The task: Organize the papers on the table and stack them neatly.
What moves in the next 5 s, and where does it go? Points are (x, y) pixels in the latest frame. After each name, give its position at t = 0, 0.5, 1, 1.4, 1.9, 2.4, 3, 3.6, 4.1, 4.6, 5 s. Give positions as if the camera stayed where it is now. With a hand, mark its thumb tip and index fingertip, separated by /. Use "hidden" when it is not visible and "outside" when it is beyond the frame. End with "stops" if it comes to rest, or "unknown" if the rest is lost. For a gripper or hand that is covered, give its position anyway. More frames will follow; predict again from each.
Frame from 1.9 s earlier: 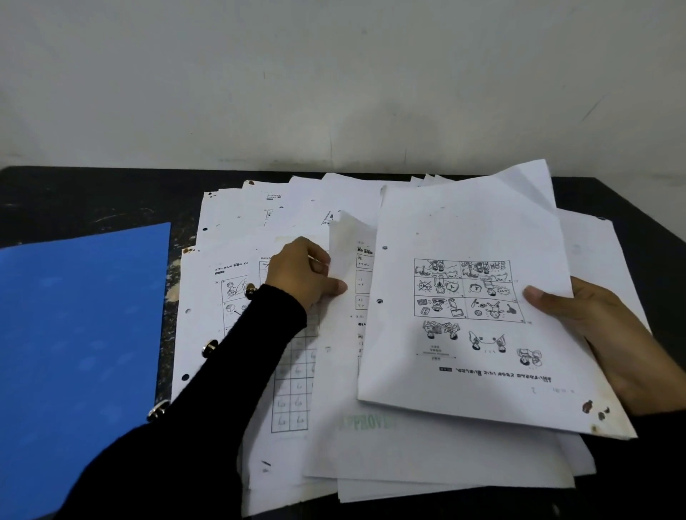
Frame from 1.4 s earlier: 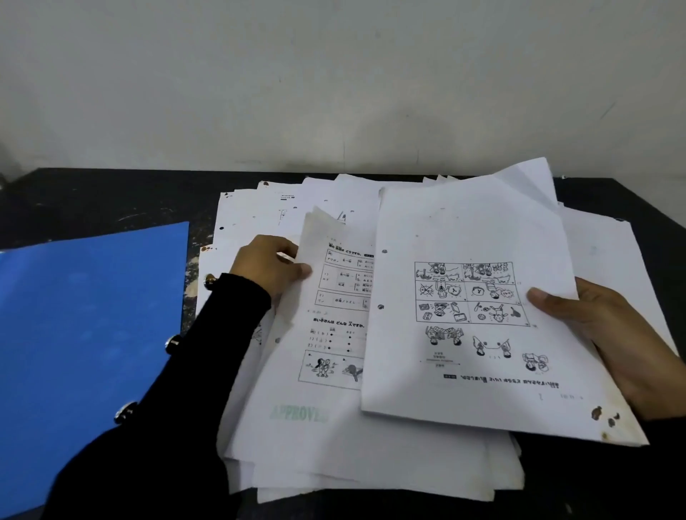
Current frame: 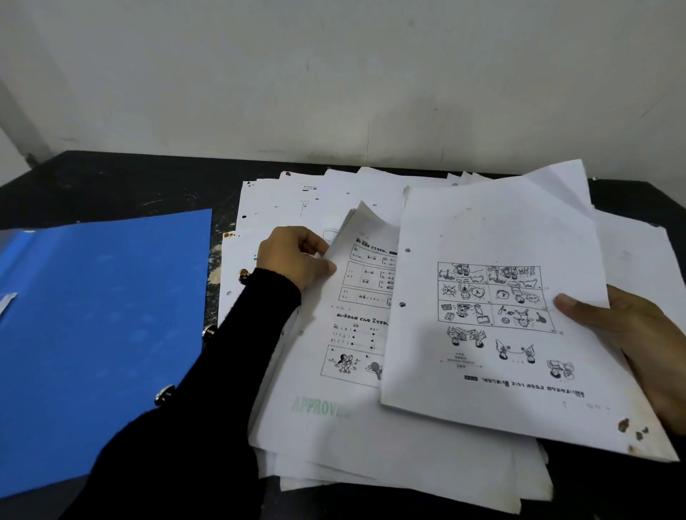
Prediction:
paper stack with cartoon top page: (504, 306) (499, 305) (490, 309) (460, 298) (392, 327) (405, 230) (410, 178) (412, 179) (422, 173) (413, 181) (415, 180)
worksheets with tables and green APPROVED stamp: (345, 357) (335, 355) (329, 355) (313, 352) (262, 412) hidden hidden hidden hidden hidden hidden
left hand: (334, 269)/(327, 254) (312, 267)/(294, 254) (311, 268)/(291, 251) (299, 240)/(300, 254) (317, 236)/(316, 247) (309, 171)/(304, 132) (307, 130)/(300, 110) (311, 139)/(306, 123) (310, 163)/(322, 158) (306, 194)/(319, 195) (299, 160)/(306, 142)
right hand: (558, 303)/(539, 292) (554, 303)/(535, 291) (544, 304)/(527, 291) (521, 299)/(503, 283) (451, 315)/(440, 296) (489, 239)/(497, 208) (487, 213)/(485, 193) (483, 212)/(483, 190) (486, 204)/(481, 182) (485, 205)/(479, 184) (494, 201)/(486, 185)

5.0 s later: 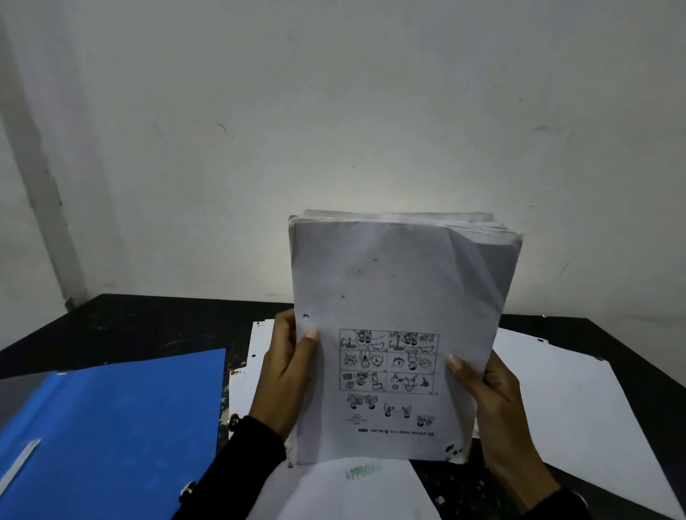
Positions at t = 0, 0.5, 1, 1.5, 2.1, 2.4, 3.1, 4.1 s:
paper stack with cartoon top page: (394, 341) (393, 341) (394, 331) (395, 336) (394, 332) (395, 328) (391, 407) (388, 419)
hole-punched worksheet with picture grid: (338, 485) (338, 485) (338, 485) (338, 485) (338, 485) (338, 485) (338, 485) (238, 476)
left hand: (314, 328)/(319, 315) (323, 326)/(328, 320) (320, 322)/(321, 313) (326, 315)/(323, 300) (318, 331)/(324, 328) (321, 341)/(327, 341) (281, 362)/(282, 371) (254, 374)/(255, 392)
right hand: (451, 357)/(445, 342) (453, 356)/(457, 335) (460, 344)/(461, 330) (458, 338)/(463, 324) (452, 351)/(455, 330) (446, 356)/(451, 335) (436, 399)/(428, 372) (429, 411)/(421, 384)

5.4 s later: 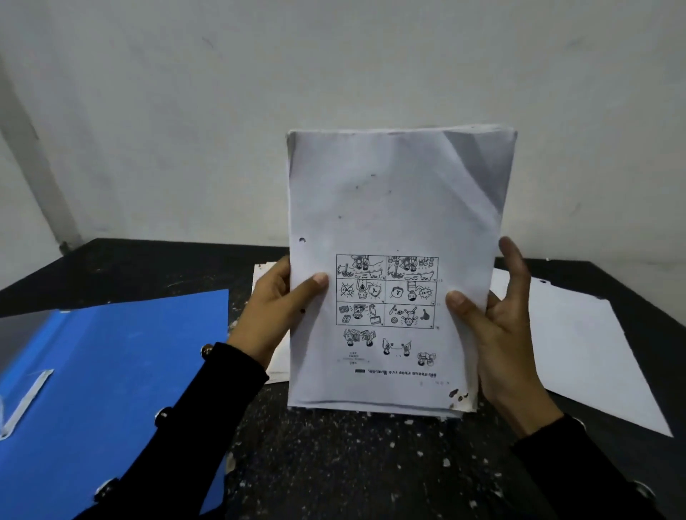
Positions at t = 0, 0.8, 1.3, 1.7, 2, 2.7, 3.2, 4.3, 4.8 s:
paper stack with cartoon top page: (391, 270) (412, 268) (415, 265) (414, 265) (415, 264) (430, 302) (557, 335) (600, 359) (599, 356)
left hand: (324, 273)/(324, 255) (337, 269)/(338, 260) (328, 247)/(330, 240) (323, 256)/(340, 260) (323, 261)/(343, 260) (370, 278)/(368, 288) (463, 278)/(465, 296) (507, 317)/(481, 302) (508, 316)/(478, 297)
right hand: (450, 292)/(492, 243) (468, 287)/(481, 270) (479, 285)/(487, 272) (473, 284)/(479, 267) (468, 287)/(474, 265) (493, 300)/(493, 275) (614, 337)/(606, 315) (656, 355)/(651, 334) (656, 354)/(654, 332)

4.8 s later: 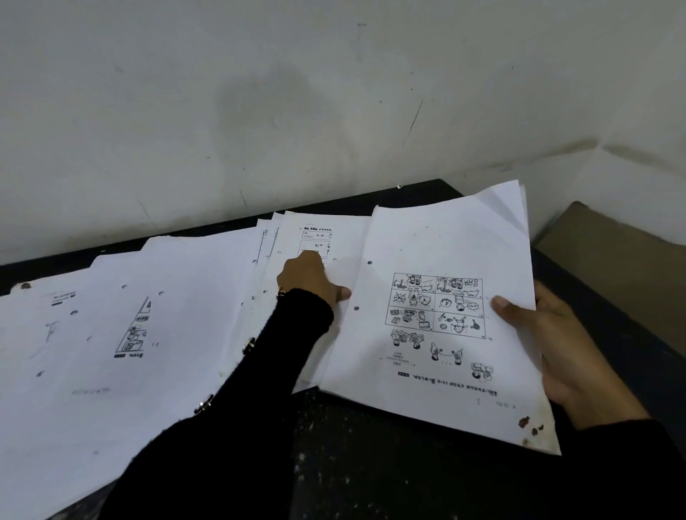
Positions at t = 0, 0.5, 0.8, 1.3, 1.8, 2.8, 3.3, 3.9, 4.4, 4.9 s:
paper stack with cartoon top page: (442, 314) (440, 314) (441, 315) (441, 314) (439, 315) (439, 308) (436, 304) (408, 290) (377, 279) (377, 278)
bunch of stained white sheets: (341, 263) (341, 263) (341, 263) (341, 263) (341, 263) (341, 263) (320, 298) (308, 275) (276, 288) (268, 295)
left hand: (349, 286)/(316, 268) (346, 292)/(326, 276) (348, 270)/(319, 254) (358, 276)/(334, 255) (352, 274)/(327, 250) (358, 245)/(339, 219) (352, 241)/(339, 227) (290, 232)/(282, 238) (291, 245)/(278, 238) (286, 240)/(274, 230)
right hand: (492, 301)/(489, 273) (492, 302)/(489, 275) (493, 302)/(490, 276) (494, 300)/(489, 272) (492, 300)/(487, 272) (493, 299)/(488, 273) (488, 293)/(483, 267) (456, 274)/(453, 248) (421, 269)/(420, 247) (420, 268)/(419, 245)

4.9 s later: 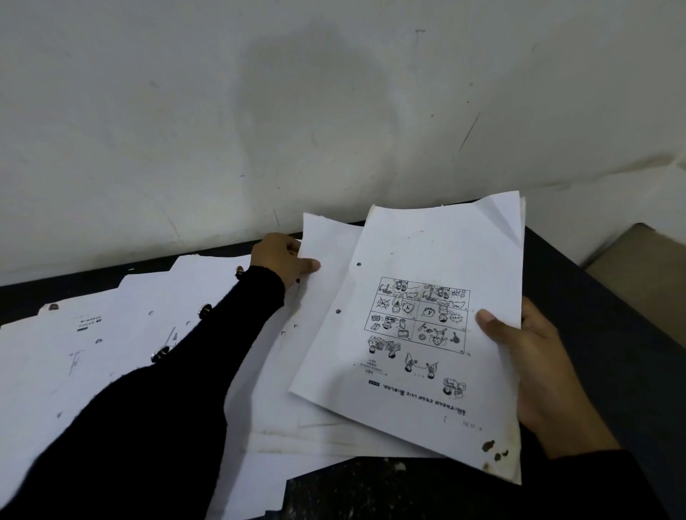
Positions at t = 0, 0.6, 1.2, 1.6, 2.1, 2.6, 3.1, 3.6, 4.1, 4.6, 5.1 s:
paper stack with cartoon top page: (423, 322) (421, 322) (421, 323) (420, 324) (420, 324) (396, 333) (366, 341) (290, 358) (16, 517) outside (64, 490)
bunch of stained white sheets: (300, 332) (299, 335) (298, 334) (294, 335) (291, 335) (275, 371) hidden hidden hidden hidden hidden
left hand: (320, 266)/(307, 254) (325, 273)/(312, 256) (316, 275)/(302, 260) (316, 277)/(301, 269) (305, 267)/(303, 263) (292, 246)/(314, 256) (305, 286)/(292, 248) (175, 315)/(127, 241) outside outside outside
right hand: (476, 315)/(476, 288) (475, 315)/(477, 288) (474, 315)/(475, 288) (473, 315)/(475, 287) (473, 315)/(473, 286) (453, 318)/(448, 285) (426, 315)/(435, 287) (388, 332)/(421, 264) (263, 456)/(319, 385) (298, 484)/(330, 364) (262, 385)/(293, 344)

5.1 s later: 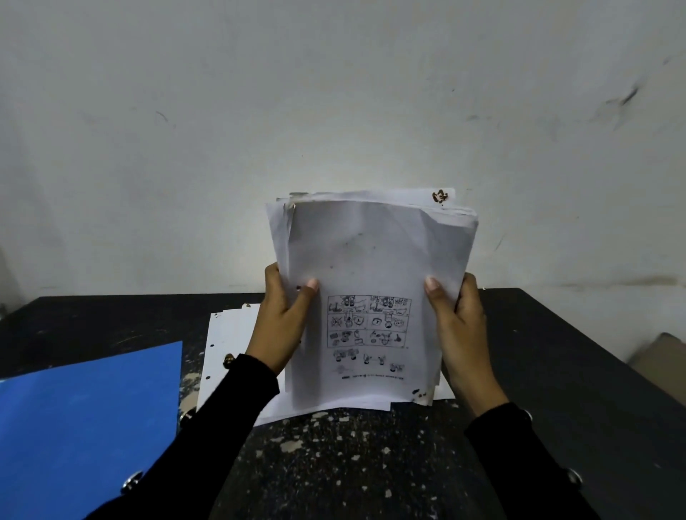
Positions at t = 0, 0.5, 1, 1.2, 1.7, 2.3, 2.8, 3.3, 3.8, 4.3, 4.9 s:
paper stack with cartoon top page: (370, 303) (365, 296) (363, 303) (364, 303) (363, 303) (365, 303) (362, 292) (365, 294) stops
left hand: (314, 276)/(300, 263) (308, 276)/(304, 274) (309, 250)/(263, 178) (308, 246)/(291, 186) (307, 239)/(294, 192) (298, 247)/(304, 240) (287, 265)/(298, 280) (295, 285)/(309, 290) (298, 286)/(305, 270) (299, 286)/(303, 287) (301, 302)/(309, 302)
right hand: (430, 278)/(432, 278) (426, 273)/(426, 281) (418, 240)/(463, 167) (420, 233)/(439, 175) (419, 235)/(435, 194) (433, 242)/(457, 221) (436, 260)/(422, 270) (418, 290)/(417, 279) (418, 290)/(423, 279) (424, 285)/(421, 283) (421, 300)/(419, 292)

